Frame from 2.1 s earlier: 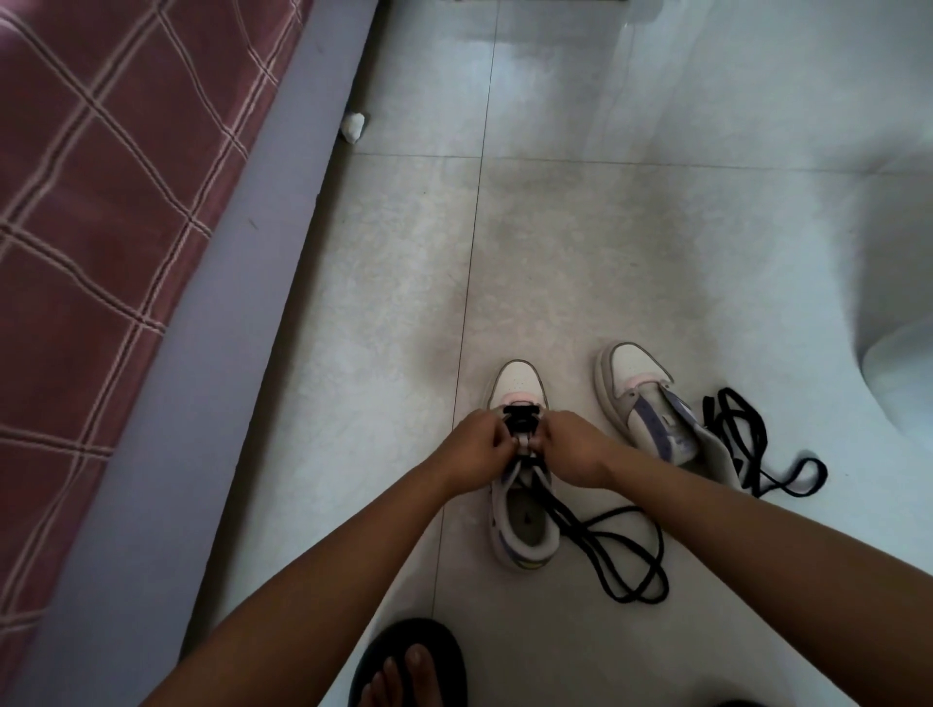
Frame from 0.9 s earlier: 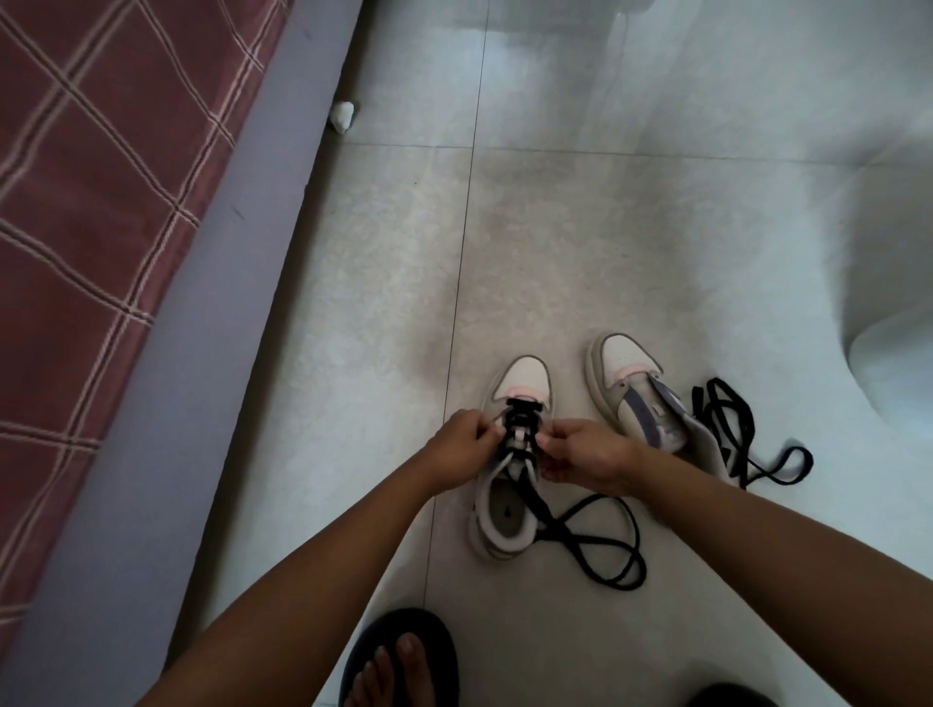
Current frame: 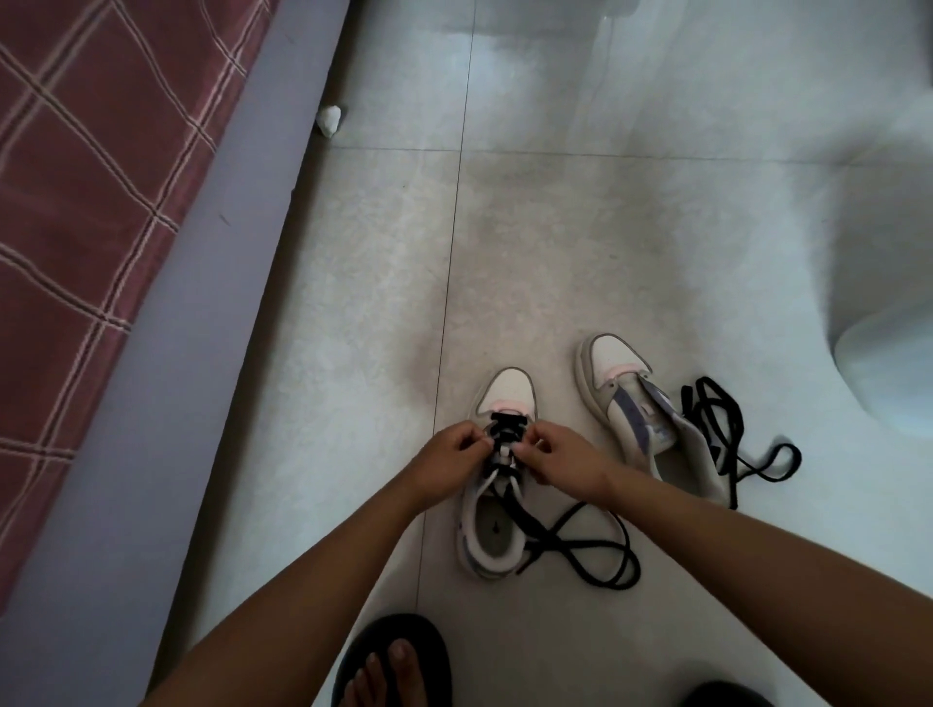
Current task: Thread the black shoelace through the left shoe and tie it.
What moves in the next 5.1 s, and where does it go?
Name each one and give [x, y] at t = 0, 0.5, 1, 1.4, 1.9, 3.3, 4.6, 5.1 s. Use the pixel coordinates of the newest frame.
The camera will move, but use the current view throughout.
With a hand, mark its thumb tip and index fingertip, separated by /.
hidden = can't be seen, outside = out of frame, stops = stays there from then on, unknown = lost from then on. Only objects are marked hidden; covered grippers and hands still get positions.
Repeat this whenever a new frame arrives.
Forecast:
black shoelace: [526, 510] [530, 501] [533, 502] [534, 504] [540, 500] [540, 493] [535, 489] [508, 395]
left hand: [493, 435]/[487, 452] [493, 429]/[492, 444] [503, 458]/[498, 449] [499, 450]/[498, 455] [507, 455]/[494, 453] [493, 446]/[490, 457] [527, 492]/[519, 410] [499, 344]/[518, 355]
right hand: [509, 441]/[523, 453] [518, 430]/[528, 440] [508, 461]/[519, 451] [513, 451]/[530, 467] [515, 449]/[523, 453] [522, 443]/[531, 461] [519, 463]/[518, 504] [553, 351]/[548, 329]

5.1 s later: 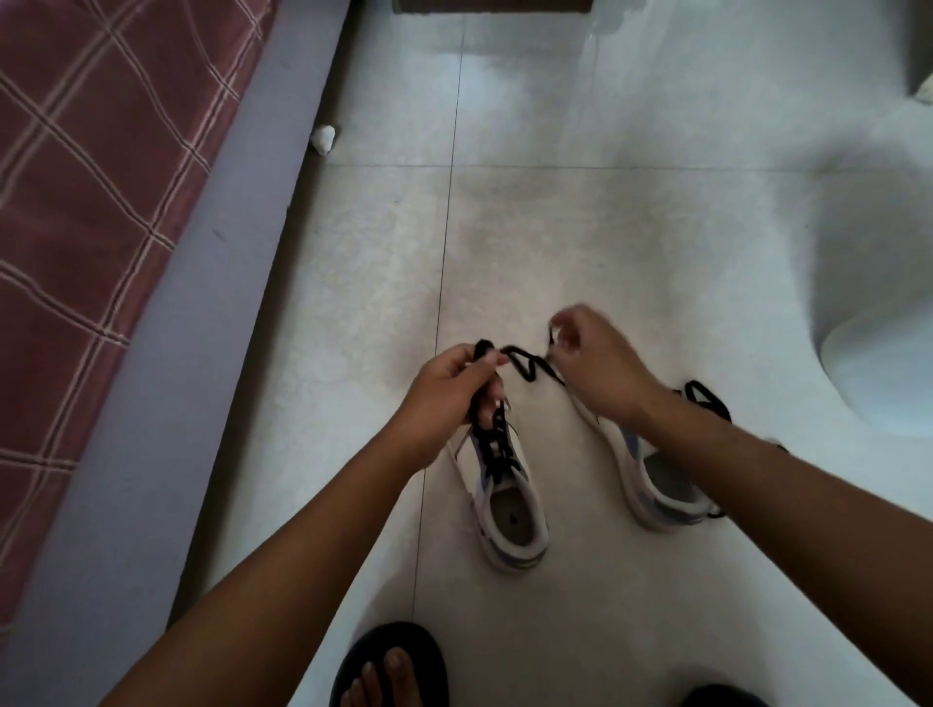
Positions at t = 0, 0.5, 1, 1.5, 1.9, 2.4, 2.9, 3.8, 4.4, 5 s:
white and purple sneaker: [497, 469] [497, 469] [497, 469] [504, 458] [481, 439] [478, 443] [477, 438] [477, 438] [476, 434] [472, 432]
black shoelace: [497, 401] [481, 406] [485, 443] [495, 432] [475, 418] [466, 401] [468, 404] [469, 405] [473, 420] [469, 418]
left hand: [487, 351]/[505, 362] [465, 319]/[466, 295] [443, 505]/[440, 505] [500, 429]/[500, 444] [454, 386]/[465, 406] [430, 305]/[438, 347] [327, 323]/[329, 343] [450, 394]/[466, 406] [414, 411]/[436, 412] [409, 403]/[426, 414]
right hand: [540, 357]/[535, 336] [492, 439]/[475, 442] [504, 460]/[498, 448] [509, 430]/[516, 418] [509, 413]/[506, 435] [476, 416]/[474, 388] [487, 381]/[488, 380] [481, 405]/[479, 410] [542, 369]/[527, 379] [502, 356]/[488, 371]

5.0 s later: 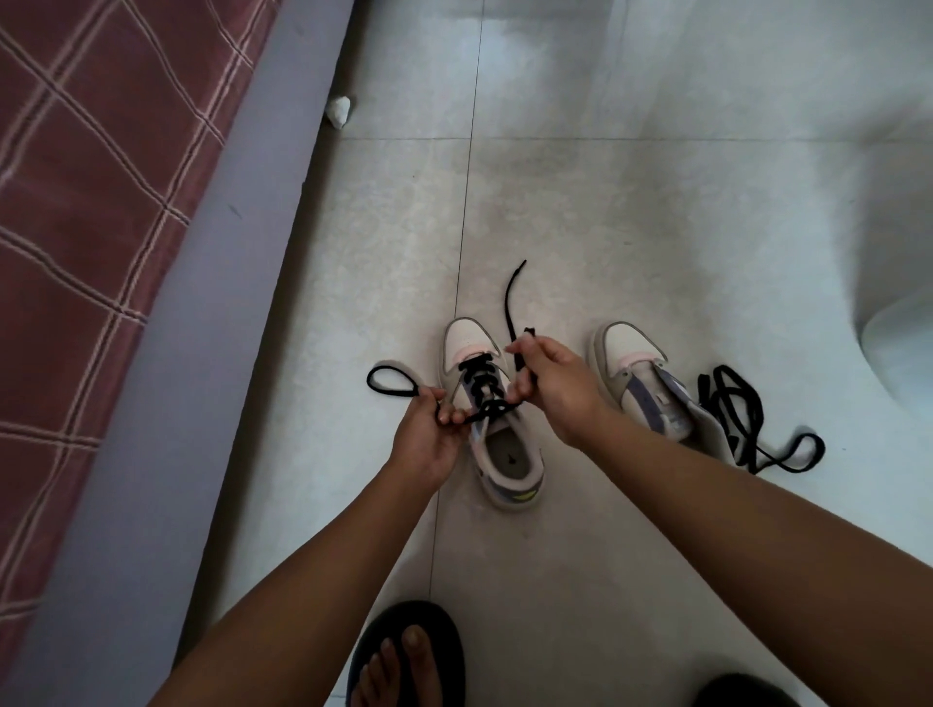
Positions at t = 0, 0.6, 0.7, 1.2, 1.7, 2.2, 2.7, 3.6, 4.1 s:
white and purple sneaker: [491, 415] [501, 443] [502, 443] [476, 427] [495, 421] [500, 420] [527, 447] stops
black shoelace: [488, 401] [485, 382] [486, 380] [460, 390] [484, 387] [492, 392] [524, 411] [518, 428] [520, 424]
left hand: [427, 385]/[444, 396] [507, 384]/[518, 377] [499, 407]/[502, 386] [477, 494]/[461, 528] [458, 408]/[467, 384] [464, 358]/[479, 361] [519, 421]/[527, 401] [429, 391]/[428, 392] [455, 358]/[454, 363]
right hand: [524, 338]/[509, 354] [488, 398]/[497, 423] [496, 386]/[504, 416] [482, 399]/[469, 402] [498, 390]/[487, 393] [500, 422]/[495, 409] [537, 418]/[540, 411] [548, 454]/[555, 454] [564, 418]/[555, 422]

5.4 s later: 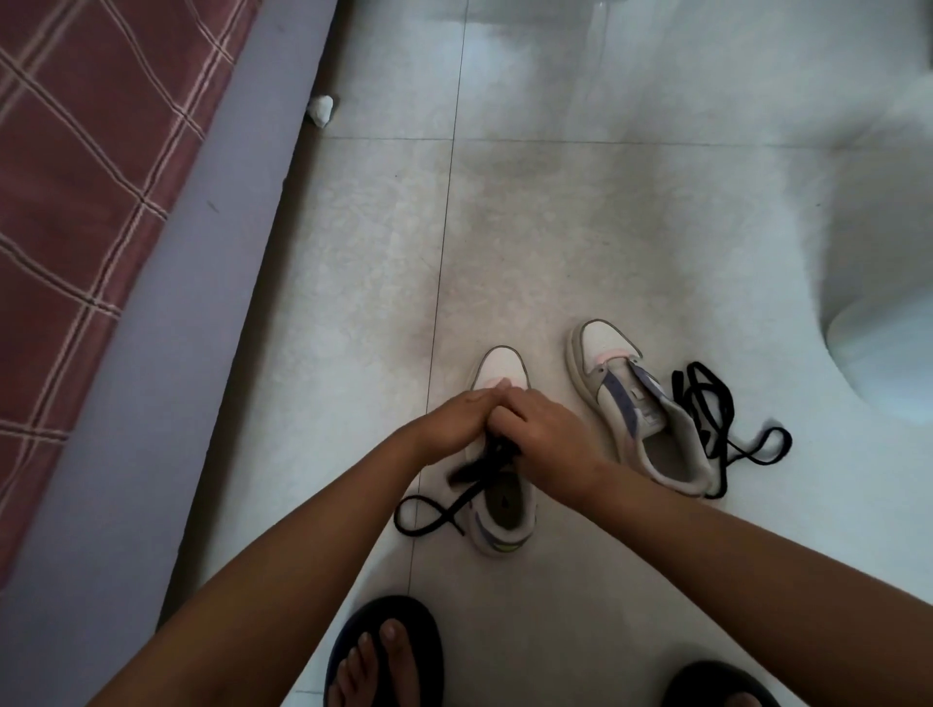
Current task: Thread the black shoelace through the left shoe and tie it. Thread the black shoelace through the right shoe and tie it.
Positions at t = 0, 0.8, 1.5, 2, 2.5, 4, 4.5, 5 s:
white and purple sneaker: [501, 452] [501, 452] [501, 452] [501, 452] [482, 354] [489, 315] stops
black shoelace: [484, 466] [505, 438] [504, 438] [510, 436] [482, 350] [489, 307] stops
black shoelace: [720, 424] [720, 424] [720, 424] [720, 424] [720, 424] [775, 390] [737, 348] [696, 339]
left hand: [512, 385]/[535, 404] [458, 388]/[457, 386] [412, 389]/[417, 383] [491, 459]/[466, 422] [458, 441]/[474, 424] [744, 342]/[740, 377] [537, 259]/[506, 288] [432, 187]/[441, 220]
right hand: [515, 438]/[501, 420] [535, 442]/[542, 464] [550, 450]/[553, 480] [604, 440]/[602, 426] [730, 465]/[729, 443] [896, 322]/[871, 329] outside outside

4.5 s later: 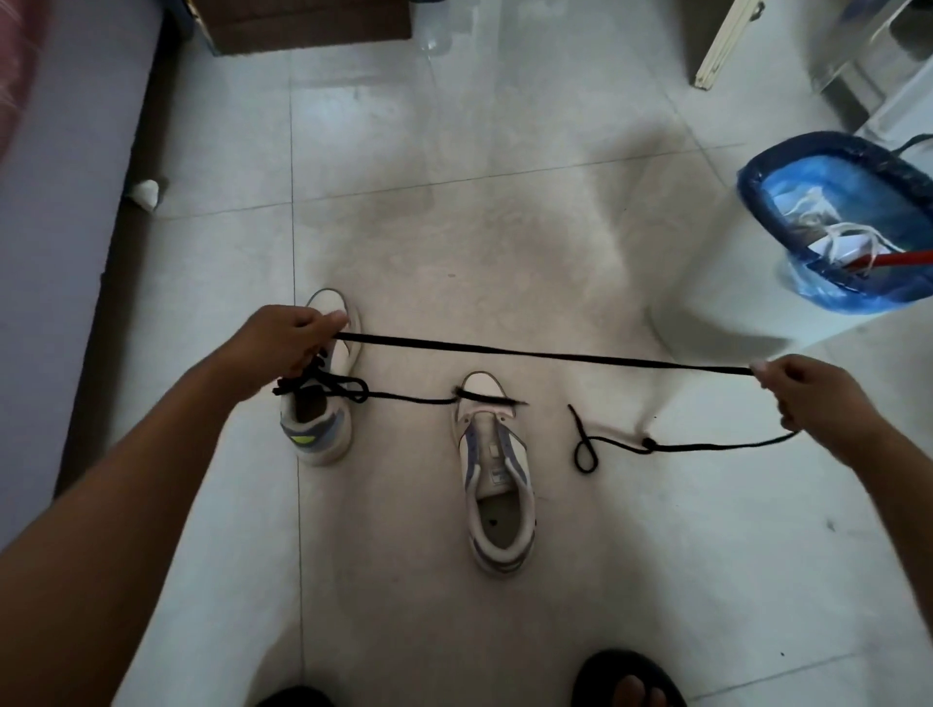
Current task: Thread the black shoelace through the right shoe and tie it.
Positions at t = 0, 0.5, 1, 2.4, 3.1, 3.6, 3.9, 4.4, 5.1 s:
black shoelace: [547, 356] [507, 356] [513, 389] [476, 367] [512, 356] [474, 284] [469, 322] stops
left hand: [347, 313]/[320, 347] [228, 265]/[239, 295] [499, 346]/[505, 363] [438, 396]/[457, 427] [381, 453]/[393, 484] [381, 413]/[386, 419] [415, 409]/[439, 428] [446, 409]/[444, 407] [452, 407]/[452, 408]
right hand: [748, 366]/[763, 393] [757, 356]/[770, 384] [520, 374]/[524, 400] [545, 311]/[543, 338] [597, 276]/[591, 297] [554, 301]/[558, 309] [558, 398]/[555, 402] [533, 391]/[522, 415] [512, 413]/[515, 403]

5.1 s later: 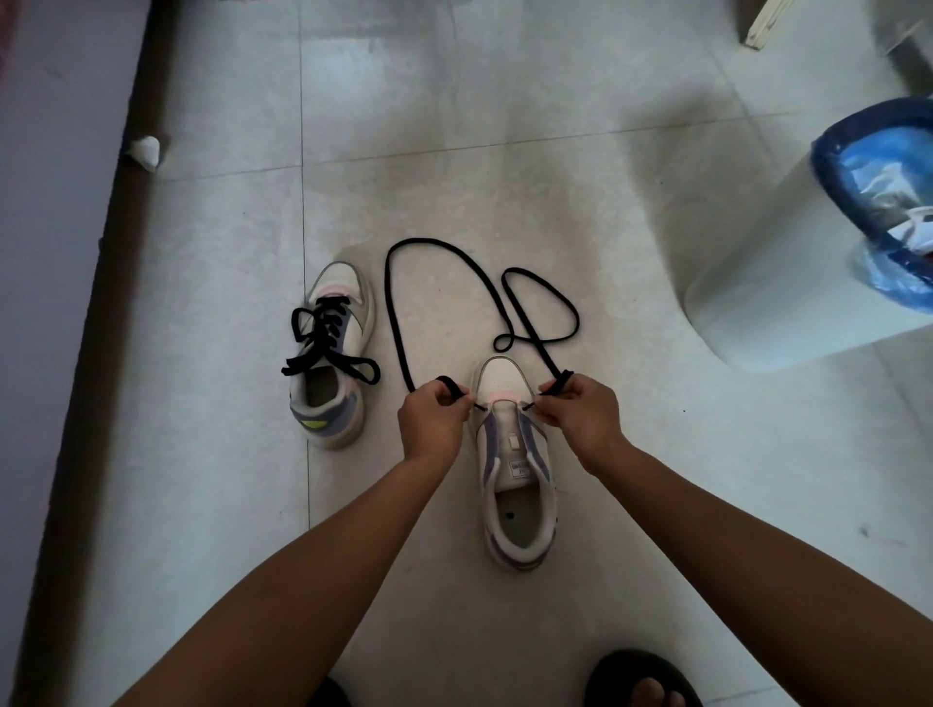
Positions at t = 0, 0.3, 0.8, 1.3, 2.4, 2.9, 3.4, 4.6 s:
left hand: [471, 395]/[472, 395] [473, 394]/[470, 398] [487, 408]/[483, 413] [484, 423]/[478, 380] [482, 416]/[464, 414] [495, 450]/[463, 431] [480, 443]/[457, 431] [499, 430]/[495, 429]
right hand: [535, 402]/[539, 392] [533, 402]/[536, 406] [517, 408]/[525, 423] [528, 416]/[527, 396] [500, 419]/[499, 409] [503, 416]/[499, 407] [533, 475]/[515, 455] [529, 433]/[522, 402]

